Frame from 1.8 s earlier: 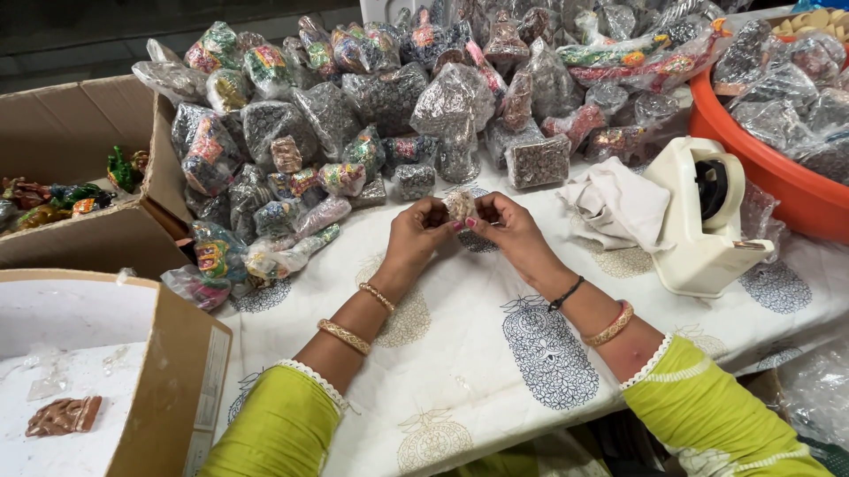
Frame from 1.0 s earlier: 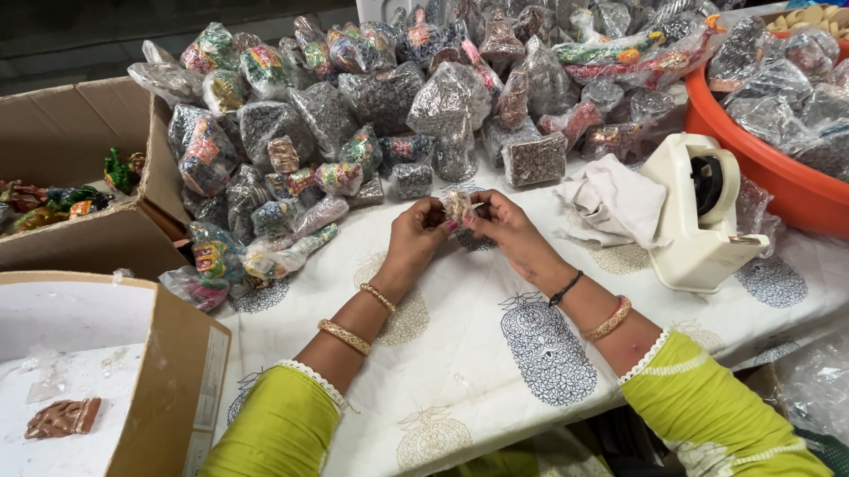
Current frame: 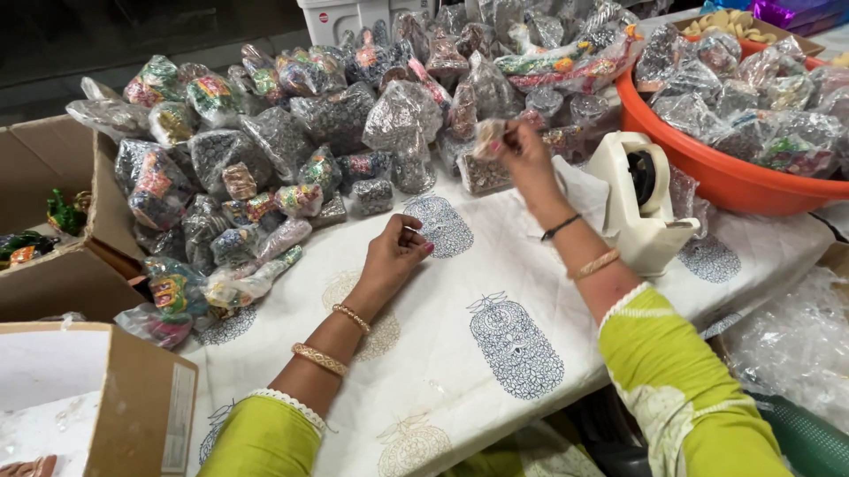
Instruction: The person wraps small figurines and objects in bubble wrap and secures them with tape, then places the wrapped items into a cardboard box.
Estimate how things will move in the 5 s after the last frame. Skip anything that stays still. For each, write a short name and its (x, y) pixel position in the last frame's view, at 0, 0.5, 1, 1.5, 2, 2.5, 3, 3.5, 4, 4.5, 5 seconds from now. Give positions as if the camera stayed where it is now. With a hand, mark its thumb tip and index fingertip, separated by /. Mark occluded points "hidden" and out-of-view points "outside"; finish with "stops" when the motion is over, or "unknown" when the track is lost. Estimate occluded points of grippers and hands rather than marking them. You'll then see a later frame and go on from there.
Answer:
small plastic-wrapped tan figurine: (490, 138) (484, 124) stops
left hand: (432, 247)/(422, 231) (433, 247)/(424, 231) (431, 250)/(423, 233) (432, 250)/(425, 232) (442, 264)/(431, 231) (449, 305)/(427, 292) outside outside outside outside/(165, 451) outside
right hand: (488, 146)/(491, 135) (491, 129)/(493, 105) (488, 133)/(490, 102) (509, 95)/(508, 95) (498, 309)/(513, 302) (505, 298)/(511, 289) (510, 299)/(514, 289) (510, 286)/(516, 279) (513, 295)/(516, 287) (512, 299)/(520, 292) (508, 297)/(512, 288)

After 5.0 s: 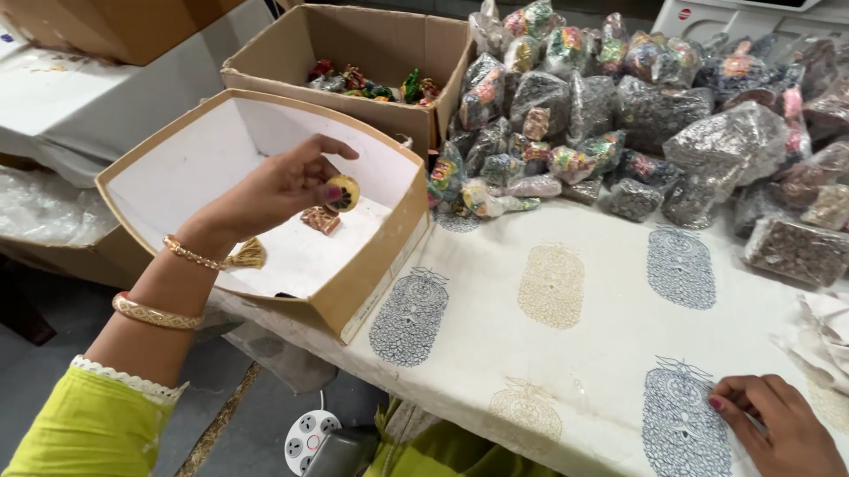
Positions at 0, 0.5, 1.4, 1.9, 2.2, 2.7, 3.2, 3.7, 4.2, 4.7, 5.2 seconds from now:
copper-brown figurine: (320, 219) (320, 219) (320, 219) (320, 219) (320, 219) (318, 223) (316, 228) (327, 182) (416, 207) (511, 235) (613, 264)
round yellow lid with black pattern: (341, 193) (342, 162) (581, 259) (582, 279) (575, 280) (572, 277) (562, 276) (561, 274) (603, 266) (676, 279) (643, 264)
small round yellow container base: (344, 197) (343, 167) (569, 262) (578, 285) (571, 287) (569, 283) (558, 282) (558, 281) (600, 274) (672, 289) (639, 273)
golden tassel: (362, 231) (362, 231) (362, 231) (404, 244) (402, 261) (392, 254) (329, 236) (257, 216) stops
left hand: (343, 189)/(356, 163) (346, 168)/(367, 156) (362, 193)/(359, 178) (381, 259)/(418, 228) (376, 240)/(390, 209) (387, 269)/(390, 256) (311, 234)/(310, 212) (320, 201)/(323, 200) (409, 115)/(392, 128) (668, 241)/(673, 242) (604, 289)/(632, 258)
right hand: (710, 403)/(720, 400) (713, 379)/(723, 376) (582, 276)/(585, 246) (579, 302)/(579, 276) (575, 304)/(573, 279) (573, 296)/(571, 277) (557, 301)/(553, 271) (552, 297)/(547, 268) (591, 288)/(594, 259) (676, 310)/(674, 266) (771, 282)/(812, 259)

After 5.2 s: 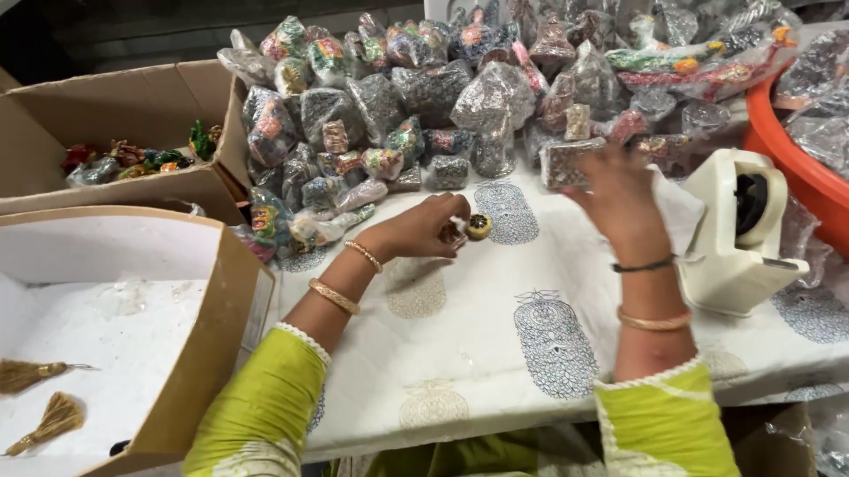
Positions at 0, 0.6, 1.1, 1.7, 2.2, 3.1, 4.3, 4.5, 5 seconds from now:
copper-brown figurine: (451, 235) (432, 216) (444, 216) (461, 218) (440, 198) (437, 196) (451, 199) (453, 193) (443, 201)
white wiping cloth: (673, 219) (566, 165) (458, 188) (477, 212) (496, 182) (454, 177) (582, 223) stops
left hand: (456, 258)/(466, 221) (459, 242)/(453, 184) (478, 233)/(459, 168) (479, 231)/(459, 170) (463, 220)/(444, 169) (466, 213)/(440, 167) (462, 223)/(451, 171) (465, 222)/(448, 166) (456, 229)/(452, 183)
right hand: (566, 195)/(581, 167) (577, 161)/(581, 134) (458, 193)/(463, 174) (471, 174)/(478, 201) (510, 154)/(509, 157) (461, 188)/(473, 165) (463, 215)/(466, 193) (465, 213)/(470, 190) (486, 202)/(490, 190)

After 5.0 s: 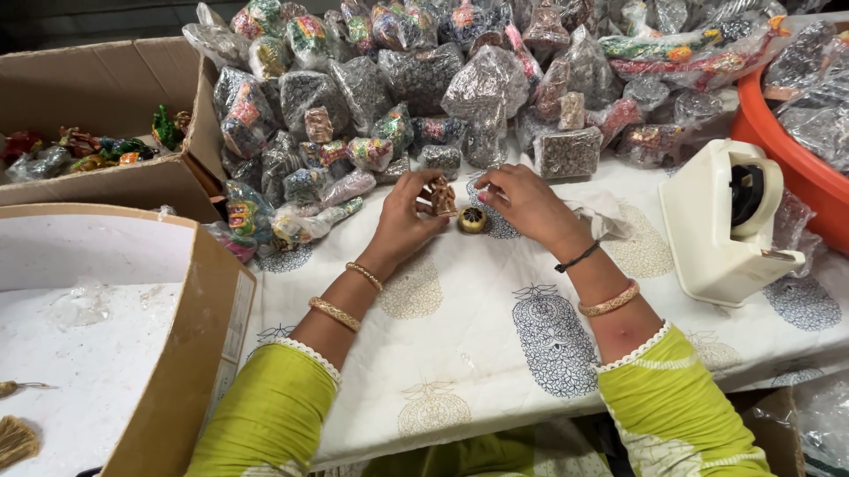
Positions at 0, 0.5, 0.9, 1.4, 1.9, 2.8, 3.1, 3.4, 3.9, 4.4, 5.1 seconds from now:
round yellow lid with black pattern: (472, 216) (473, 220) (474, 224) (460, 204) (468, 203) (466, 208) (467, 216) (464, 204) (466, 206) (480, 203) (491, 198)
small round yellow container base: (472, 225) (473, 228) (473, 231) (456, 211) (462, 206) (459, 211) stops
white wiping cloth: (594, 220) (497, 198) (524, 233) stops
left hand: (449, 225)/(444, 176) (481, 240)/(466, 219) (483, 243)/(467, 218) (467, 227)/(449, 200) (470, 221)/(458, 197) (460, 215)/(465, 208) (460, 220)/(465, 218) (444, 191)/(467, 215) (453, 200)/(459, 219) (453, 198)/(466, 217) (458, 236)/(464, 197)
right hand: (481, 196)/(483, 183) (485, 185)/(496, 183) (467, 193)/(471, 196) (467, 201)/(467, 180) (472, 210)/(469, 193) (478, 224)/(464, 196) (479, 233)/(467, 207) (481, 192)/(470, 201) (471, 215)/(459, 192) (484, 200)/(471, 194) (504, 201)/(483, 180)

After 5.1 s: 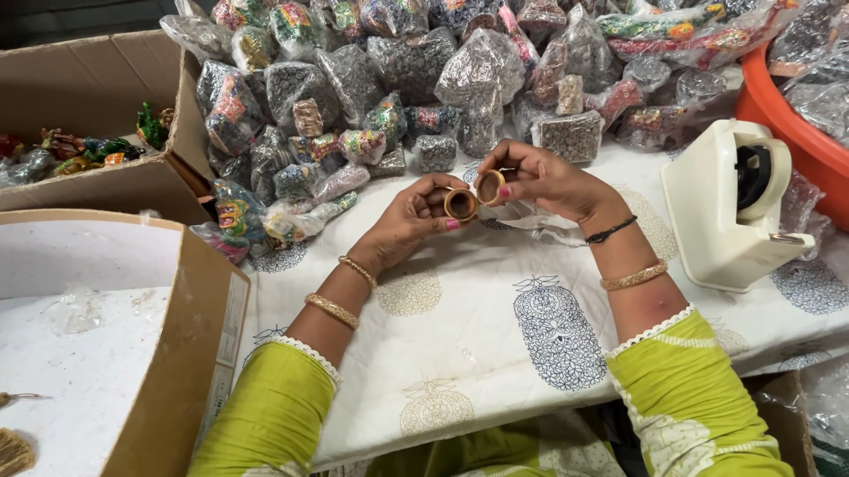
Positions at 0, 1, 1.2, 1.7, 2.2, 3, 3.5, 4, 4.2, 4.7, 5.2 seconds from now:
round yellow lid with black pattern: (490, 187) (480, 246) (480, 246) (480, 246) (480, 246) (480, 246) (480, 246) (477, 206) (476, 189) (448, 192) (450, 190)
small round yellow container base: (460, 204) (442, 199) (439, 198) hidden hidden hidden (438, 203) (442, 215) (454, 225) stops
white wiping cloth: (533, 221) (460, 190) (469, 201) (447, 190) (469, 207) (456, 192) (481, 219) (496, 233) (503, 207) (476, 200) (467, 194)
left hand: (456, 227)/(462, 187) (452, 206)/(445, 175) (450, 208)/(450, 186) (450, 207)/(438, 186) (454, 218)/(451, 191) (463, 209)/(437, 172) (455, 220)/(445, 192) (455, 222)/(448, 196) (456, 196)/(453, 180) (449, 191)/(451, 178) (446, 203)/(451, 180)
right hand: (503, 189)/(481, 168) (469, 202)/(460, 187) (467, 200)/(454, 184) (466, 199)/(453, 185) (475, 205)/(462, 196) (460, 195)/(456, 177) (495, 205)/(488, 191) (483, 242)/(488, 226) (477, 205)/(489, 190) (464, 195)/(464, 180) (480, 202)/(465, 184)

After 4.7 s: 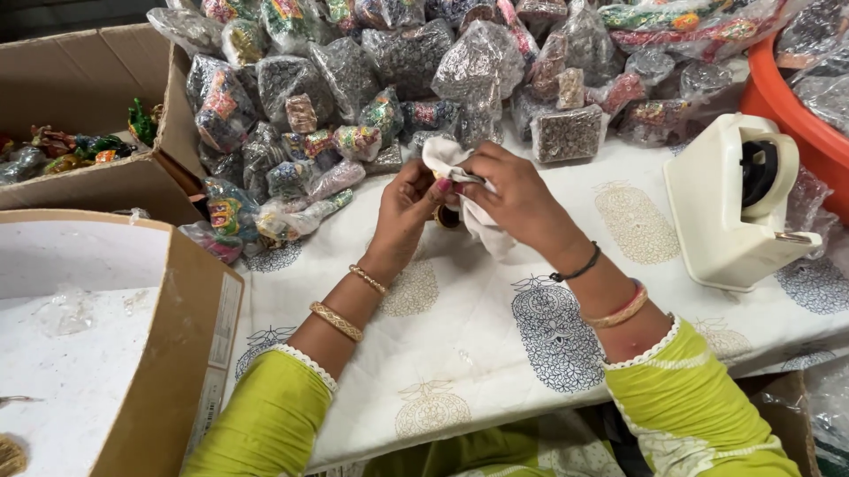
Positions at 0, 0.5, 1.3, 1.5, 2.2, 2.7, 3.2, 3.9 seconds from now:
round yellow lid with black pattern: (443, 184) (445, 182) (447, 179) (448, 177) (446, 188) (437, 186) (453, 213) (459, 194)
white wiping cloth: (470, 192) (460, 186) (463, 171) (490, 206) (481, 171) (569, 186) (602, 180) (602, 180)
left hand: (444, 183)/(446, 170) (441, 195)/(446, 172) (455, 192)/(449, 165) (458, 195)/(451, 163) (439, 197)/(453, 179) (447, 207)/(440, 176) (461, 236)/(460, 199) (467, 215)/(447, 184)
right hand: (460, 188)/(459, 172) (475, 194)/(459, 176) (469, 182)/(468, 171) (474, 177)/(462, 178) (504, 161)/(478, 146) (578, 173)/(577, 159) (490, 183)/(488, 171) (468, 192)/(455, 182)

